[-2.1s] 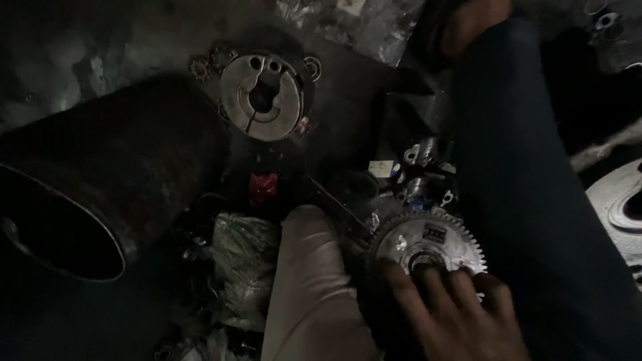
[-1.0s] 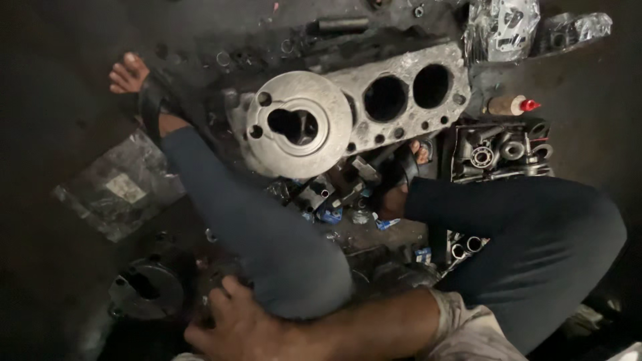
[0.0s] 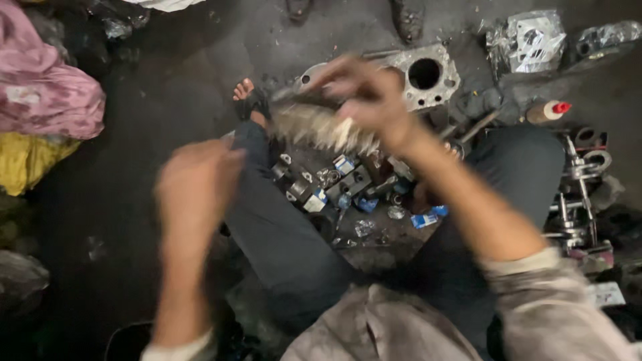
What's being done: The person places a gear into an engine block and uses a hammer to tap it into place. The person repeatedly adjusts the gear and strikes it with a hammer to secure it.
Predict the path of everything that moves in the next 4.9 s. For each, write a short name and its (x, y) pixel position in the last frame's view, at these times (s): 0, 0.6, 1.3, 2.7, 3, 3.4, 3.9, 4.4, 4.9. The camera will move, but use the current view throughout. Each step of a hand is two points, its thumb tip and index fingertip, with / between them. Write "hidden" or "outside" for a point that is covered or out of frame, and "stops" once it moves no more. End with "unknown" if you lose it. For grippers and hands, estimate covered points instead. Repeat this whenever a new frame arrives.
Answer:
toothed metal gear: (323, 120) (378, 59) (366, 71) (385, 54) (384, 59) (351, 69) (353, 74) (329, 70) (329, 70)
round metal disc with keyhole opening: (319, 78) (319, 78) (319, 78) (319, 78) (319, 78) (263, 90) (280, 89) (266, 95) (265, 101)
flat rectangular steel plate: (349, 185) (315, 172) (317, 187) (321, 86) (319, 84) (338, 99) stops
right hand: (331, 119)/(313, 87) (360, 74)/(378, 39) (343, 75)/(364, 41) (373, 39)/(406, 26) (370, 46)/(402, 32) (327, 96)/(339, 51) (341, 106)/(337, 71) (332, 55)/(346, 45) (370, 55)/(377, 51)

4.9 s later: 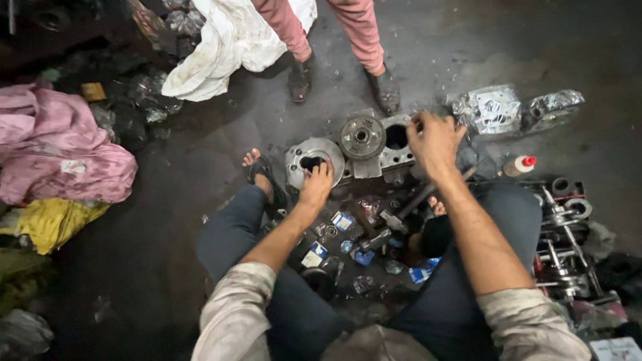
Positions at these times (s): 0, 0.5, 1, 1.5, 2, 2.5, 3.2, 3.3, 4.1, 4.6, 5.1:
toothed metal gear: (361, 136) (361, 136) (361, 136) (361, 136) (391, 141) (387, 141) (384, 143) (385, 141) (379, 138) (349, 147) (339, 151)
round metal disc with keyhole opening: (315, 163) (367, 260) (393, 284) (373, 284) stops
left hand: (322, 187)/(328, 158) (378, 250)/(380, 246) (400, 275)/(394, 265) (357, 182)/(344, 171) (396, 169)/(371, 119) (389, 170)/(375, 116) (386, 174)/(367, 115) (386, 176)/(361, 114) (382, 169)/(354, 115) (363, 172)/(341, 125) (358, 171)/(345, 131)
right hand: (408, 127)/(415, 123) (413, 131)/(421, 127) (409, 132)/(417, 127) (403, 153)/(410, 135) (399, 184)/(409, 165) (414, 181)/(410, 164) (418, 185)/(409, 164) (419, 183)/(416, 164) (402, 142)/(407, 134) (486, 153)/(490, 143) (487, 290)/(500, 286)

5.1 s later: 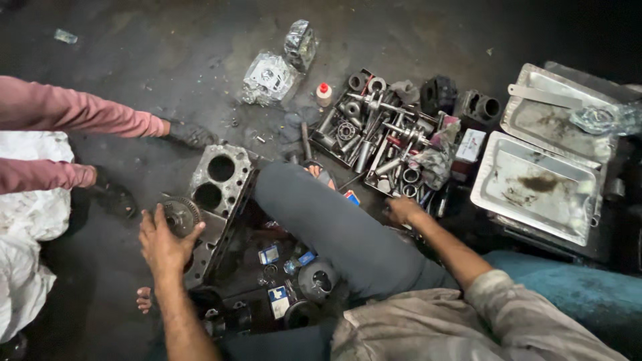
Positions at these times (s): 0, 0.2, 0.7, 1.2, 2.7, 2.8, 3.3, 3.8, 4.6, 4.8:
toothed metal gear: (178, 219) (175, 219) (173, 223) (172, 220) (201, 194) (177, 216) stops
blue punch: hidden hidden hidden hidden (343, 143) (275, 174) (94, 238) (89, 228) (92, 239) (87, 251)
blue-headed sledgehammer: (305, 142) (305, 142) (305, 142) (305, 142) (305, 142) (305, 142) (305, 142) (305, 142) (305, 142) (294, 167)
left hand: (205, 227)/(158, 204) (203, 228)/(157, 206) (203, 228)/(154, 207) (203, 226)/(151, 206) (204, 187)/(202, 176) (185, 200)/(194, 178) (107, 223)/(107, 223) (106, 222)/(99, 221) (103, 239)/(99, 235) (100, 247)/(92, 243)
right hand: (382, 215)/(388, 203) (390, 197)/(398, 184) (371, 184)/(370, 165) (401, 189)/(397, 177) (349, 165)/(353, 184) (298, 187)/(304, 206) (273, 255)/(274, 245) (299, 205)/(299, 199) (288, 176)/(286, 165) (290, 179)/(287, 163)

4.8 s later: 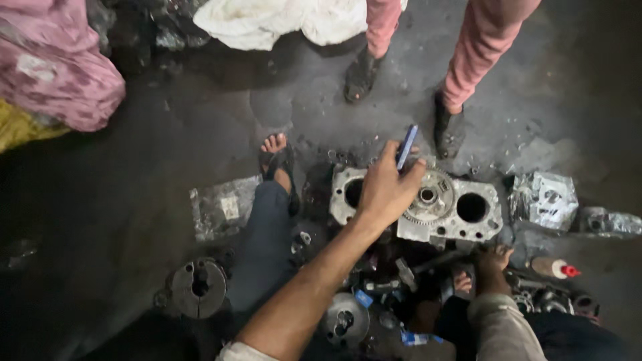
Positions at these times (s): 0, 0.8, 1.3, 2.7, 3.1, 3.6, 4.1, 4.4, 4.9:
toothed metal gear: (427, 195) (427, 195) (427, 195) (427, 195) (427, 195) (427, 195) (452, 178) (450, 175) (457, 177)
blue punch: (406, 149) (427, 145) (432, 140) (393, 107) (403, 112) (391, 134) (434, 197) (428, 190) (431, 188)
blue-headed sledgehammer: (492, 251) (467, 267) (456, 268) outside (543, 186) outside (586, 212) (604, 215) (584, 218)
left hand: (424, 160)/(412, 148) (438, 158)/(428, 147) (441, 152)/(430, 140) (411, 113)/(409, 114) (417, 121)/(415, 122) (408, 113)/(398, 128) (440, 210)/(444, 171) (433, 202)/(443, 169) (438, 204)/(446, 168)
right hand: (470, 249)/(480, 237) (458, 279)/(461, 275) (449, 287)/(452, 287) outside (515, 182)/(519, 187) outside (557, 229)/(567, 239) (573, 236)/(576, 244) (559, 246)/(557, 248)

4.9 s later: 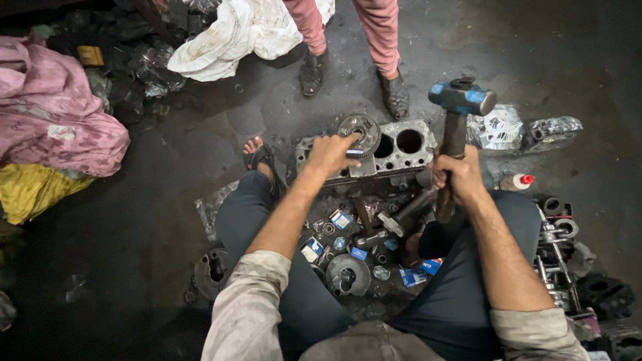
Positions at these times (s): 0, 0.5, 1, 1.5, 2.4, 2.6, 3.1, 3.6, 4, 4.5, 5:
blue punch: (351, 152) (368, 124) (370, 126) (372, 139) (361, 130) (366, 132) (371, 138) (377, 136) (370, 141) (368, 135) (357, 131)
blue-headed sledgehammer: (453, 137) (445, 142) (429, 151) (550, 134) (442, 148) (432, 155) (530, 145) (477, 140) (399, 172) (428, 158) (433, 167)
left hand: (360, 164)/(358, 134) (384, 118)/(375, 132) (389, 125)/(379, 138) (388, 140)/(379, 146) (381, 129)/(374, 138) (384, 133)/(378, 139) (388, 140)/(379, 145) (389, 143)/(391, 143) (389, 146)/(389, 142) (387, 141)/(385, 144) (359, 146)/(363, 117)
right hand: (437, 163)/(438, 166) (423, 160)/(430, 162) (418, 152)/(418, 153) (607, 182)/(560, 133) (429, 146)/(432, 149) (420, 152)/(425, 155) (498, 172)/(511, 142) (447, 158)/(444, 150) (389, 172)/(394, 167) (415, 164)/(415, 170) (419, 171)/(421, 171)

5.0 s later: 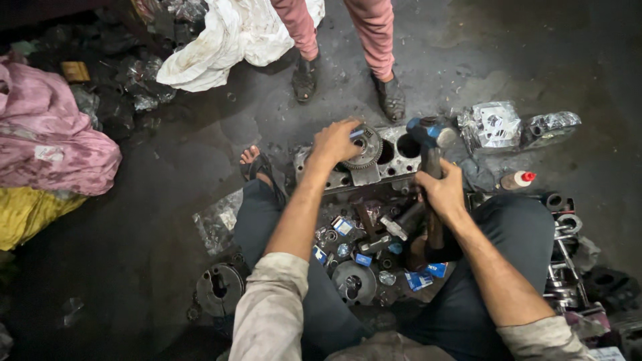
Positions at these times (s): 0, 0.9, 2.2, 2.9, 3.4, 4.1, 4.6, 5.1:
toothed metal gear: (360, 146) (359, 148) (356, 146) (355, 150) (355, 150) (355, 150) (355, 150) (354, 161)
blue punch: (354, 134) (348, 137) (345, 128) (351, 134) (355, 134) (370, 150) (369, 141) (350, 138)
blue-headed sledgehammer: (431, 170) (441, 175) (442, 174) (440, 176) (433, 177) (518, 160) (474, 147) (439, 160)
left hand: (357, 149)/(360, 120) (357, 150)/(341, 132) (353, 144)/(344, 125) (365, 120)/(358, 130) (371, 132)/(357, 143) (385, 153)/(369, 156) (382, 152)/(378, 152) (364, 149)/(352, 132)
right hand: (417, 174)/(419, 175) (425, 179)/(427, 179) (429, 170)/(430, 173) (427, 174)/(427, 175) (420, 178)/(421, 181) (478, 159)/(479, 146) (456, 169)/(436, 167) (433, 149)/(430, 160)

